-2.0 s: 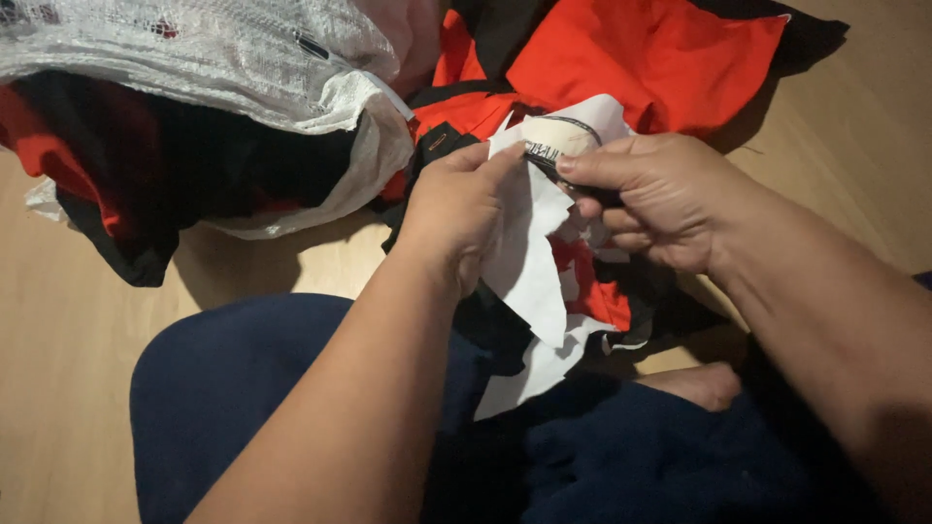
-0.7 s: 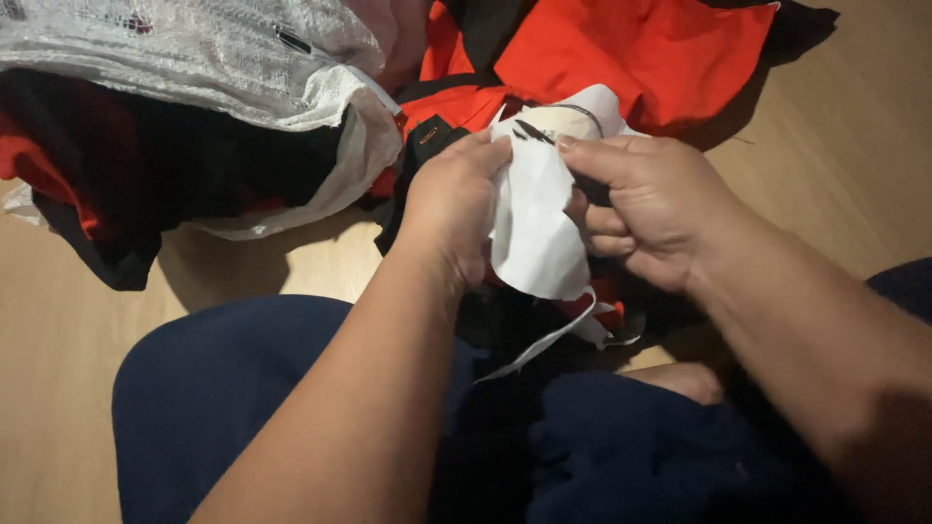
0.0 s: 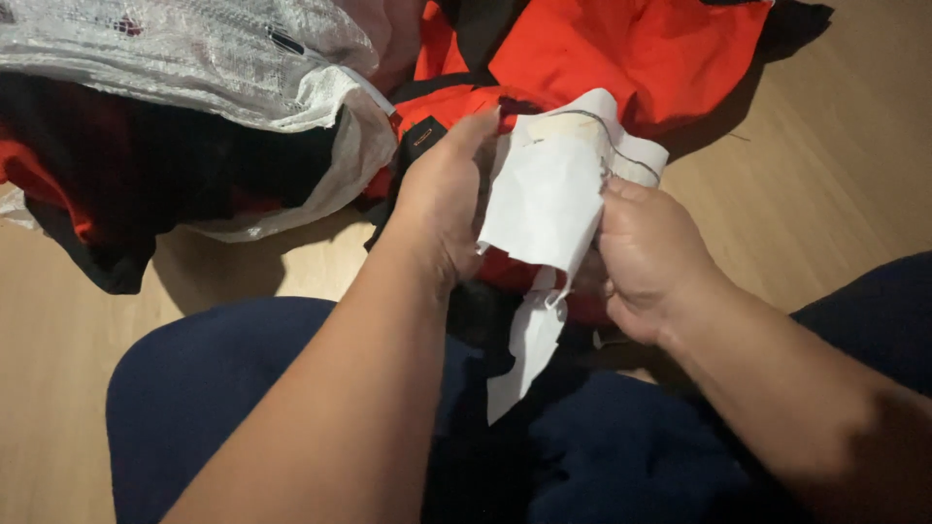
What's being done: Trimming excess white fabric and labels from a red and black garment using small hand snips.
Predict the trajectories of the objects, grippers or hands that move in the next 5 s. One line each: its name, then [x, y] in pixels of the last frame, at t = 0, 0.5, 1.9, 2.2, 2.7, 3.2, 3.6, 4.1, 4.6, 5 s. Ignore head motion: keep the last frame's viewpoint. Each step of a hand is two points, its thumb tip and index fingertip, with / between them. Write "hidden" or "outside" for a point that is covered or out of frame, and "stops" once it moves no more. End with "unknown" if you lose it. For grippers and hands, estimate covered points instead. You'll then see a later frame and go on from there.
small black thread snips: hidden hidden [566, 198] [566, 192] [566, 156] [576, 157] hidden hidden hidden [594, 174]
red and black garment: [561, 175] [580, 164] [574, 149] [582, 146] [610, 146] [614, 151] [632, 159] [586, 147] [587, 162] [565, 192]
long white fabric scrap: [539, 240] [555, 258] [553, 288] [546, 286] [539, 283] [539, 293] [576, 274] [584, 268] [569, 278] [565, 285]
left hand: [505, 120]/[518, 126] [541, 135]/[535, 119] [518, 119]/[529, 131] [521, 126]/[525, 133] [548, 126]/[541, 119] [556, 135]/[552, 129] [562, 122]/[558, 128] [548, 164]/[526, 147] [557, 85]/[545, 139] [537, 185]/[558, 128]
right hand: [565, 192]/[560, 206] [575, 173]/[563, 186] [556, 169]/[556, 198] [559, 155]/[561, 190] [568, 150]/[582, 184] [582, 160]/[593, 192] [613, 173]/[601, 185] [588, 190]/[582, 203] [560, 196]/[570, 211] [580, 192]/[601, 177]

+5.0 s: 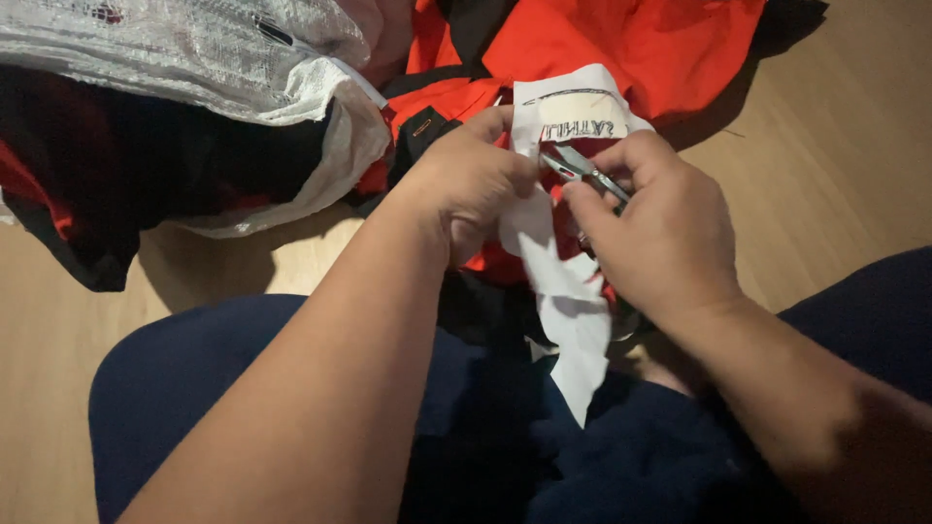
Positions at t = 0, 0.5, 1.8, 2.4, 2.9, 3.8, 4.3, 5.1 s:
small black thread snips: [590, 172] [569, 183] [571, 173] [576, 186] [567, 152] [568, 155] [574, 152] [574, 163]
red and black garment: [561, 189] [540, 223] [553, 214] [549, 227] stops
long white fabric scrap: [561, 284] [506, 292] [554, 324] [507, 323] [505, 324] [495, 313] [502, 317] [494, 317]
left hand: [532, 183]/[554, 124] [519, 118]/[509, 154] [545, 139]/[555, 145] [539, 162]/[542, 175] [533, 150]/[553, 155] [536, 164]/[558, 141] [532, 158]/[526, 160] [531, 175]/[546, 151]
right hand: [575, 190]/[597, 175] [578, 166]/[546, 199] [571, 156]/[563, 192] [570, 158]/[564, 196] [576, 148]/[606, 190] [567, 145]/[565, 180] [579, 140]/[571, 183] [571, 149]/[572, 187]

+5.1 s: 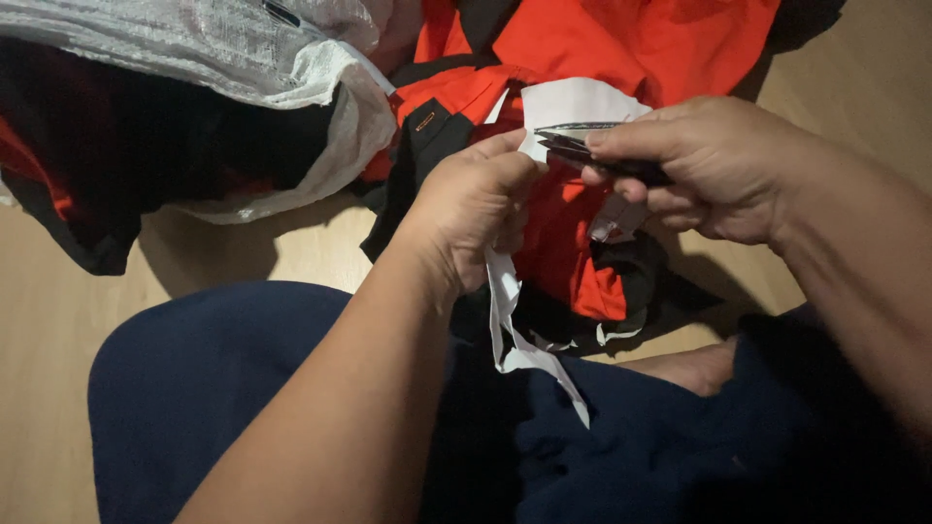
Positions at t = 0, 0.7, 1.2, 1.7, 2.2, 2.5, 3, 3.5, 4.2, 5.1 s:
small black thread snips: [588, 154] [578, 154] [581, 157] [580, 162] [589, 107] [601, 128] [575, 122] [599, 138] [567, 154] [609, 81]
red and black garment: [562, 215] [566, 215] [566, 217] [563, 217] [542, 200] [542, 200] [559, 190] [530, 204] [522, 207] [534, 196]
long white fabric scrap: [505, 309] [508, 307] [508, 310] [501, 310] [508, 293] [470, 336] [342, 237] stops
left hand: [544, 165]/[561, 140] [545, 174]/[563, 136] [539, 180]/[561, 140] [540, 184]/[562, 127] [464, 112]/[462, 140] [438, 199]/[419, 158] [534, 111]/[562, 193] [409, 94]/[443, 105] [516, 121]/[478, 118] [534, 82]/[499, 100]
right hand: [586, 139]/[585, 178] [572, 144]/[569, 179] [580, 140]/[573, 181] [569, 149]/[579, 180] [600, 110]/[594, 132] [590, 170]/[607, 101] [570, 151]/[579, 156] [570, 165]/[589, 135] [536, 165]/[535, 141] [552, 94]/[571, 108]

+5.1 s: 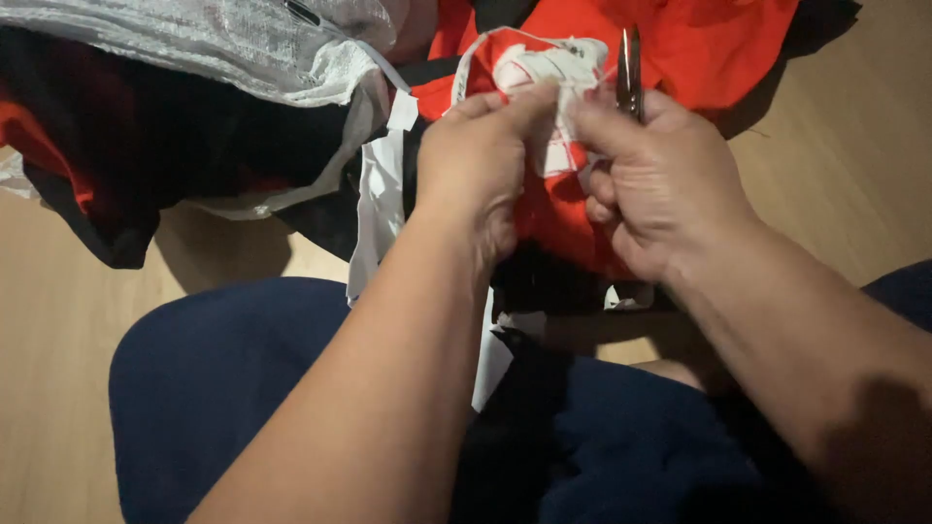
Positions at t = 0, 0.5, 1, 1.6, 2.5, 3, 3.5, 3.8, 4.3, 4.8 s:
small black thread snips: [629, 84] [620, 104] [599, 109] [606, 113] [615, 142] [560, 136] [571, 160] [598, 157] [574, 177] [577, 172]
red and black garment: [553, 196] [558, 210] [551, 219] [540, 225] [546, 224] [543, 221] [562, 231] [565, 219] [543, 237] [544, 232]
left hand: [553, 84]/[517, 102] [542, 118]/[534, 78] [548, 132]/[552, 65] [559, 112]/[575, 92] [555, 122]/[548, 99] [498, 176]/[478, 172] [534, 110]/[540, 181] [533, 128]/[532, 181] [512, 149]/[524, 171] [500, 151]/[519, 173]
right hand: [571, 97]/[589, 110] [633, 83]/[625, 152] [589, 130]/[599, 110] [592, 138]/[616, 114] [584, 158]/[624, 126] [542, 174]/[554, 159] [556, 183]/[551, 176] [569, 175]/[569, 171] [575, 159]/[560, 207] [570, 149]/[566, 204]

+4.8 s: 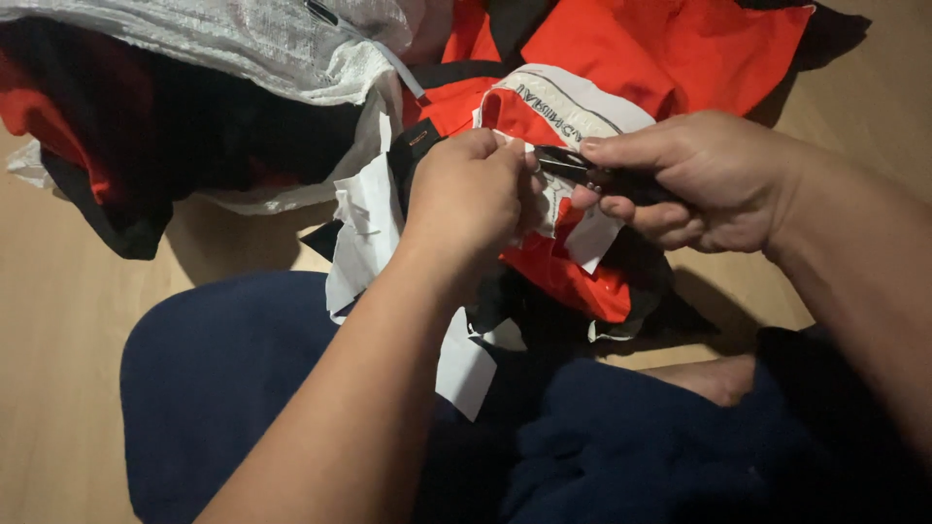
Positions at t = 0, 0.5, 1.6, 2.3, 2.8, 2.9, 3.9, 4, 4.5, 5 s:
small black thread snips: [588, 173] [599, 161] [595, 168] [586, 164] [594, 161] [595, 162] [581, 161] [583, 154] [618, 145] [641, 147]
red and black garment: [556, 230] [558, 226] [554, 229] [559, 234] [557, 229] [558, 230] [559, 240] [560, 240] [570, 234] [566, 184]
left hand: [514, 150]/[532, 172] [529, 143]/[540, 184] [530, 156]/[547, 188] [536, 156]/[555, 188] [545, 151]/[558, 183] [547, 149]/[560, 181] [565, 172]/[568, 202] [560, 168]/[578, 196] [610, 177]/[577, 188] [497, 64]/[542, 75]
right hand: [583, 149]/[576, 204] [589, 139]/[582, 188] [579, 147]/[581, 193] [570, 150]/[580, 184] [586, 148]/[588, 167] [586, 147]/[587, 168] [572, 148]/[585, 178] [574, 134]/[583, 164] [589, 176]/[597, 161] [609, 155]/[610, 144]

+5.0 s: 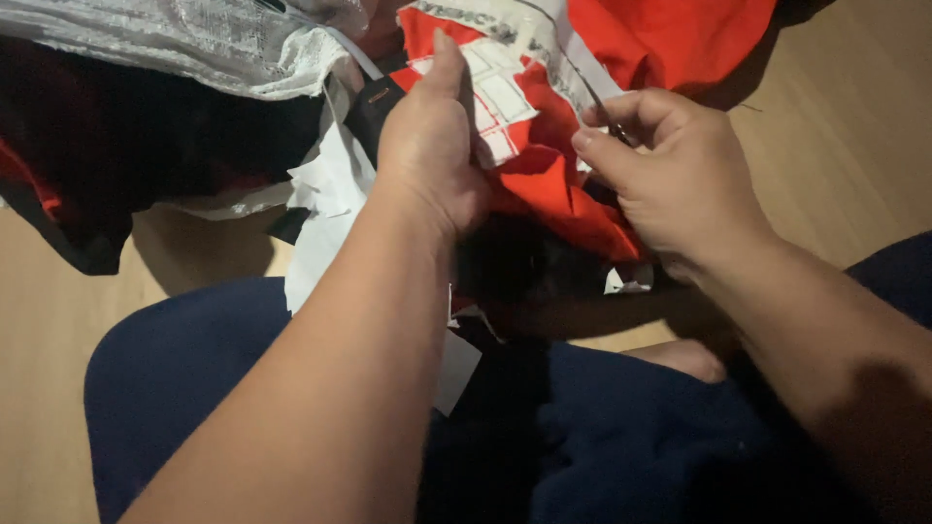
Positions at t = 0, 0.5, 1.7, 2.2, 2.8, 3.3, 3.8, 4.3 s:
small black thread snips: [610, 122] [589, 132] [580, 138] [575, 132] [578, 142] [574, 142] [579, 141] [580, 150]
red and black garment: [536, 167] [532, 179] [521, 192] [518, 188] [519, 188] [519, 190] [522, 194] [519, 203]
left hand: [451, 44]/[501, 52] [462, 55]/[492, 67] [510, 92]/[497, 64] [495, 89]/[484, 73] [474, 81]/[468, 74] [469, 82]/[464, 75] [504, 95]/[500, 81] [509, 126]/[487, 87]
right hand: [577, 133]/[578, 121] [584, 95]/[560, 142] [575, 96]/[554, 168] [580, 88]/[553, 166] [577, 101]/[553, 176] [575, 104]/[553, 179] [575, 97]/[552, 169] [572, 103]/[547, 171]

